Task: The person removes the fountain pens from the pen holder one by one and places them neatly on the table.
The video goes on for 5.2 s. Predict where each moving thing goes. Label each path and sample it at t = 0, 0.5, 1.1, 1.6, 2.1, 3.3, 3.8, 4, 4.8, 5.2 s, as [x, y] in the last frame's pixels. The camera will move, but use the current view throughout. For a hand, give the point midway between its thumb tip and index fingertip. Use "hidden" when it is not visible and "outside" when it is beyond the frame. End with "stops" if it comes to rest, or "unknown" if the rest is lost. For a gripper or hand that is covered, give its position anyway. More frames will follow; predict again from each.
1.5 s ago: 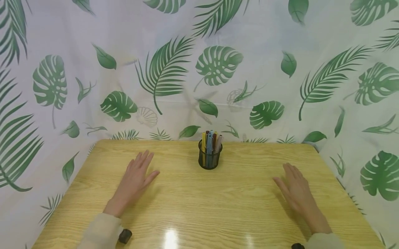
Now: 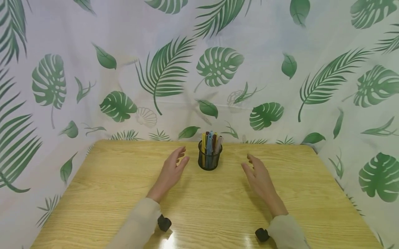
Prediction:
black mesh pen holder: [209, 158] [209, 158] [209, 158] [209, 158] [209, 159] [202, 173] [197, 181] [195, 184] [189, 190] [187, 192]
grey fountain pen: [218, 148] [218, 148] [218, 148] [218, 147] [218, 147] [212, 161] [207, 169] [204, 172] [199, 178] [196, 180]
yellow fountain pen: hidden hidden hidden hidden hidden hidden [203, 165] [202, 166] [197, 172] [195, 173]
light blue fountain pen: hidden hidden hidden hidden hidden [206, 153] [201, 158] [198, 161] [192, 166] [189, 167]
left hand: [194, 149] [199, 145] [205, 142] [208, 142] [208, 141] [203, 153] [198, 160] [196, 162] [189, 168] [187, 170]
right hand: [248, 156] [235, 149] [227, 142] [222, 142] [222, 143] [215, 157] [210, 164] [208, 166] [202, 172] [200, 173]

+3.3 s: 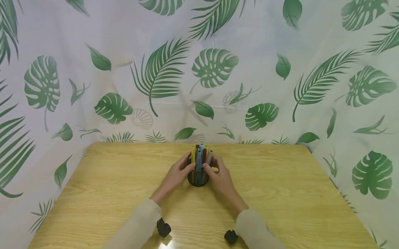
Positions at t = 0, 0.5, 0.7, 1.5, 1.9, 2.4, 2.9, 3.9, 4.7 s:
black mesh pen holder: [198, 174] [194, 182] [192, 185] [186, 191] stops
grey fountain pen: [208, 162] [204, 170] [201, 173] [195, 179] [193, 181] [192, 180] [192, 180] [196, 177] [207, 169]
yellow fountain pen: hidden [200, 166] [199, 167] [194, 172] [191, 174] stops
light blue fountain pen: [202, 154] [197, 159] [194, 162] [188, 167] [185, 168] stops
left hand: [200, 154] [195, 160] [192, 163] [186, 169] [183, 171] stops
right hand: [211, 157] [206, 165] [204, 167] [198, 173] [196, 173] [198, 173] [199, 170] [205, 164] [219, 158]

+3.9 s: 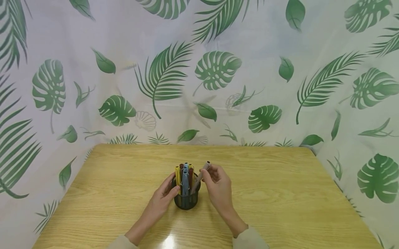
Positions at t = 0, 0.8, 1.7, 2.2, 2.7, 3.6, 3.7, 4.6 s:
grey fountain pen: [199, 179] [210, 171] [241, 166] [253, 168] [252, 175] [238, 184] [236, 186] [221, 194]
right hand: [208, 166] [222, 160] [251, 154] [262, 155] [259, 160] [244, 167] [242, 168] [226, 173]

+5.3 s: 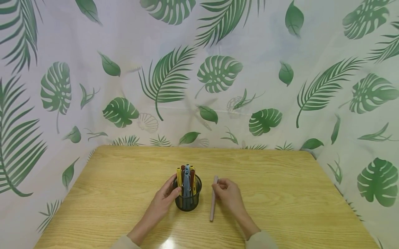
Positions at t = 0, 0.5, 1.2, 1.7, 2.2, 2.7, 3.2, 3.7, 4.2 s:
grey fountain pen: [214, 199] [212, 200] [210, 202] [205, 202] stops
right hand: [219, 179] [217, 181] [218, 181] [216, 180] [210, 173] [203, 170] [199, 170] [198, 169] [205, 165]

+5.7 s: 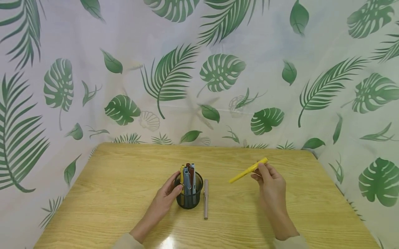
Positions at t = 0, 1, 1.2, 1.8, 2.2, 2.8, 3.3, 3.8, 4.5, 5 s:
yellow fountain pen: [248, 170] [258, 180] [255, 182] [244, 188] [236, 192] [228, 196] [222, 198] [218, 197] [216, 200] [215, 200]
right hand: [259, 159] [265, 166] [262, 168] [250, 172] [243, 174] [235, 176] [229, 177] [224, 177] stops

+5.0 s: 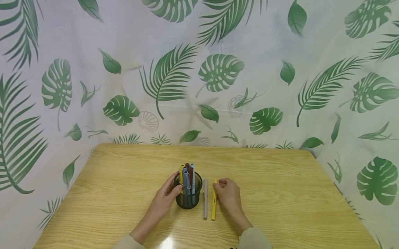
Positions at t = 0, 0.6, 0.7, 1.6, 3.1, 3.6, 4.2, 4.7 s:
light blue fountain pen: [193, 179] [193, 179] [193, 179] [193, 179] [192, 178] [196, 175] [205, 171] [209, 171]
right hand: [221, 178] [221, 178] [221, 177] [208, 170] [197, 168] [202, 164] [215, 160] [221, 161]

